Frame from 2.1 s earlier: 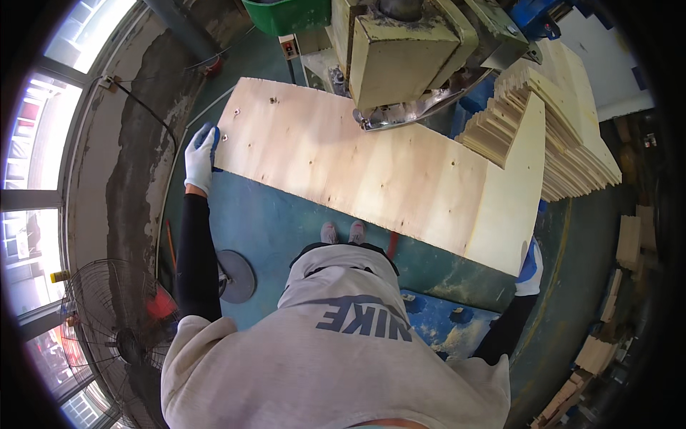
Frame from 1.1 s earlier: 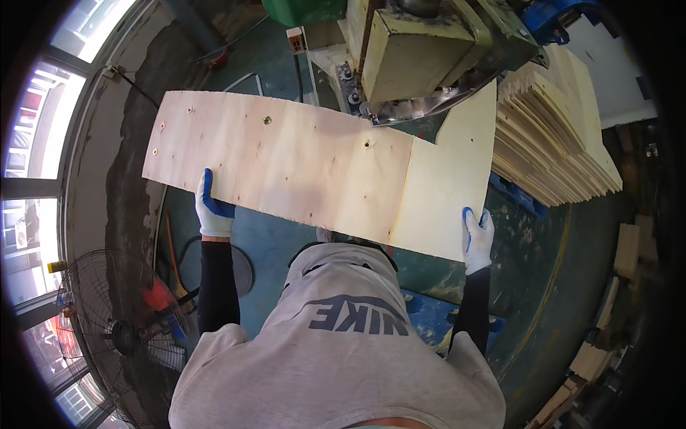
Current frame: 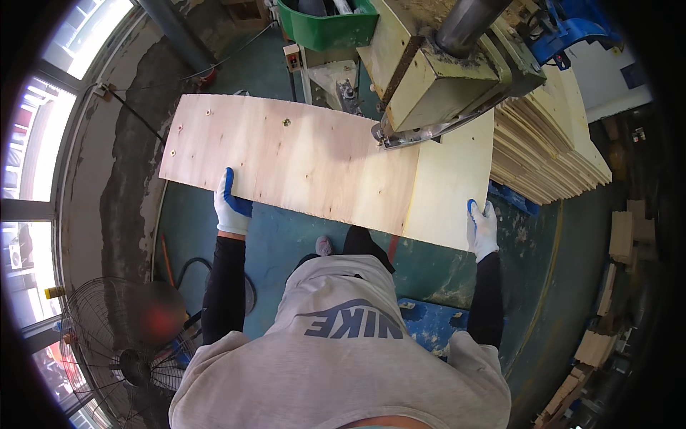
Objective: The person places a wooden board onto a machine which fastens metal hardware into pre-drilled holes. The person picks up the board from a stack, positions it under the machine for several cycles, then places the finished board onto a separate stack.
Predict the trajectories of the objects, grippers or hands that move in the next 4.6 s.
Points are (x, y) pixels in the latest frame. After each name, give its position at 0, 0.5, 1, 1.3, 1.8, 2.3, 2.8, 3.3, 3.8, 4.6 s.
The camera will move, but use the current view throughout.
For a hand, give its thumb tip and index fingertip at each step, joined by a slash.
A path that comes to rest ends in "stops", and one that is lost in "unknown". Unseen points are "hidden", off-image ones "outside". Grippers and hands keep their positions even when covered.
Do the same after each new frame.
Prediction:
L-shaped plywood board with pinkish arm: (354, 172) (355, 170) (311, 211) (290, 205) (282, 198) (281, 202) (286, 195) (283, 197) (291, 198) (284, 192)
left hand: (228, 171)/(235, 162) (292, 192)/(298, 182) (247, 231)/(235, 217) (206, 215)/(209, 201) (201, 206)/(204, 197) (204, 206)/(207, 196) (208, 200)/(209, 190) (205, 199)/(207, 190) (272, 225)/(258, 208) (264, 222)/(250, 205)
right hand: (472, 201)/(473, 197) (488, 173)/(480, 169) (428, 208)/(422, 201) (403, 195)/(397, 192) (385, 188)/(383, 180) (386, 189)/(384, 181) (388, 191)/(387, 182) (386, 187)/(382, 182) (391, 184)/(386, 179) (388, 188)/(386, 179)

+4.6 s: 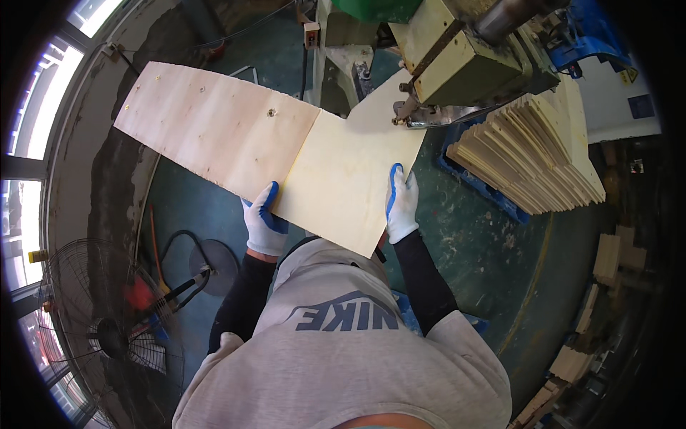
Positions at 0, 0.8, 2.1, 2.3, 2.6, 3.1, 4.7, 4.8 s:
L-shaped plywood board with pinkish arm: (295, 159) (270, 185) (236, 222) (217, 232) (230, 213) (233, 200) (236, 231) (235, 229)
left hand: (271, 186)/(258, 169) (241, 208)/(229, 197) (175, 229)/(174, 214) (161, 240)/(164, 225) (169, 224)/(171, 211) (171, 199)/(175, 188) (183, 245)/(179, 229) (182, 243)/(178, 227)
right hand: (398, 169)/(396, 161) (386, 168)/(401, 146) (384, 174)/(361, 169) (338, 175)/(331, 168) (351, 160)/(344, 156) (357, 155)/(352, 149) (409, 141)/(383, 133) (412, 139)/(386, 130)

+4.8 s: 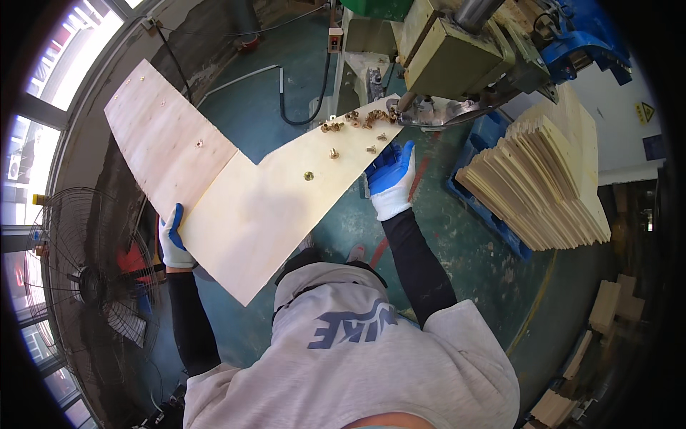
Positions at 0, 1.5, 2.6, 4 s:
L-shaped plywood board with pinkish arm: (230, 204) (214, 210) (210, 208) (207, 205)
bunch of brass insert nuts: (356, 121) (328, 98) (321, 90) (315, 94)
left hand: (178, 205)/(178, 192) (167, 219)/(171, 209) (162, 220)/(173, 210) (160, 217)/(168, 205)
right hand: (412, 143)/(388, 132) (404, 114)/(399, 111) (405, 122)/(397, 118) (458, 159)/(441, 153)

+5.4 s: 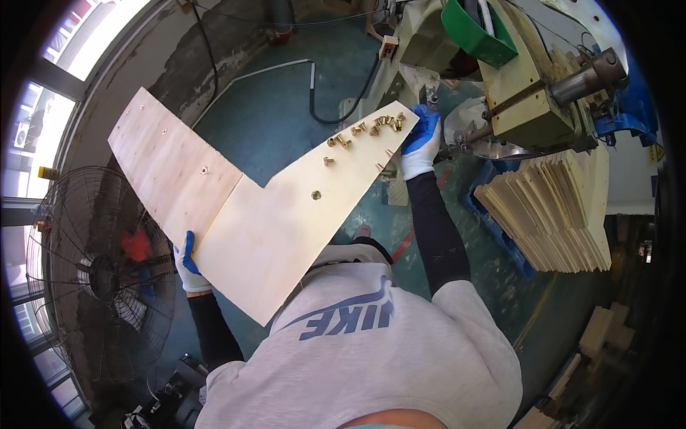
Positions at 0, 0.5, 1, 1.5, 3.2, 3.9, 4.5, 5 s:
L-shaped plywood board with pinkish arm: (238, 223) (240, 229) (236, 237) (227, 238) (226, 230) (315, 239) (404, 311) (475, 315)
bunch of brass insert nuts: (367, 130) (370, 138) (368, 158) (362, 163) hidden hidden hidden hidden
left hand: (190, 235)/(188, 227) (190, 236)/(189, 227) (180, 241)/(178, 227) (158, 241)/(156, 225) (151, 207)/(154, 188) (268, 214)/(266, 195) (367, 326)/(354, 311) (458, 321)/(450, 310)
right hand: (439, 118)/(422, 106) (441, 134)/(427, 119) (435, 142)/(415, 133) (400, 155)/(387, 153) (385, 181)/(382, 176) unknown

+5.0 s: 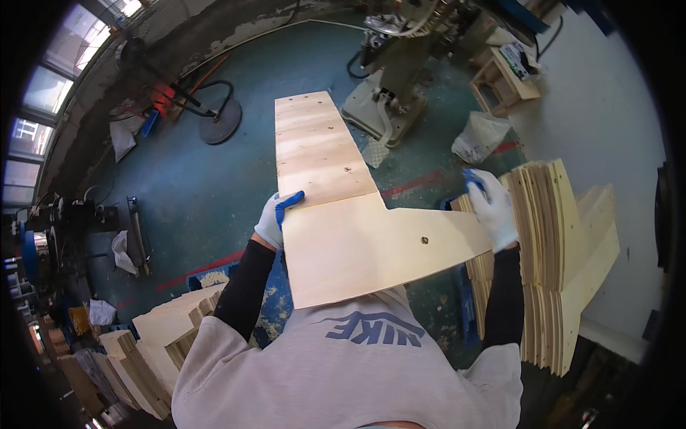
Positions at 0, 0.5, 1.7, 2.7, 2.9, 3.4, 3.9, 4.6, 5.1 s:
L-shaped plywood board with pinkish arm: (332, 220) (560, 334) (581, 279) hidden hidden hidden hidden hidden hidden
L-shaped pale plywood board: hidden hidden hidden (162, 356) (162, 356) (165, 333) (163, 372) (268, 402) (231, 328)
left hand: (300, 193)/(304, 185) (463, 238)/(467, 216) (474, 247)/(470, 247) (280, 315)/(278, 317) (221, 318)/(218, 327) (188, 311)/(183, 332) (183, 374)/(177, 388) (278, 381)/(274, 375) (273, 346)/(262, 325)
right hand: (471, 185)/(470, 174) (508, 294)/(511, 275) (581, 288)/(589, 287) (396, 208)/(395, 206) (323, 208)/(323, 206) (329, 244)/(333, 239) (293, 237)/(296, 233) (291, 235)/(291, 234) (307, 241)/(286, 226)

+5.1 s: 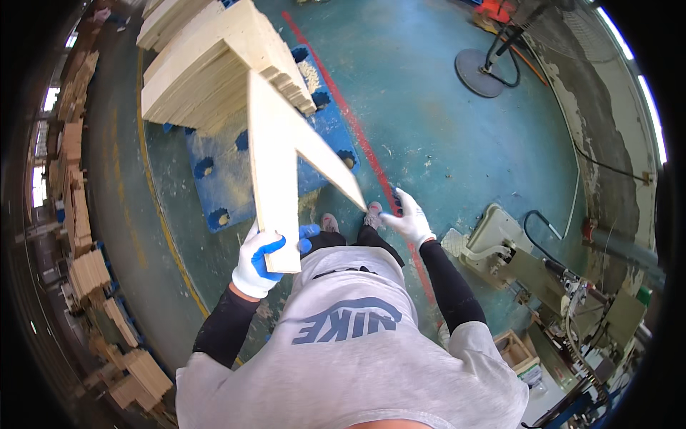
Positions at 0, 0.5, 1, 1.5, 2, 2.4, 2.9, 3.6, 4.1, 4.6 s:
L-shaped pale plywood board: (274, 145) (491, 159) (518, 168) (476, 153) (490, 214) (463, 233) (464, 253) (468, 257) (503, 276) (541, 286)
left hand: (275, 234)/(294, 204) (473, 169)/(491, 164) (484, 105)/(497, 94) (499, 90)/(488, 93) (527, 144)/(520, 148) (523, 172)/(518, 175) (522, 193)/(536, 199) (521, 196)/(534, 201) (547, 219)/(558, 223) (566, 242)/(573, 243)
right hand: (383, 216)/(397, 189) (481, 144)/(492, 140) (568, 201)/(570, 198) (435, 284)/(419, 289) (399, 329)/(409, 319) (343, 338)/(357, 331) (344, 346)/(358, 336) (347, 352)/(361, 344) (378, 363)/(390, 355) (419, 370)/(426, 361)

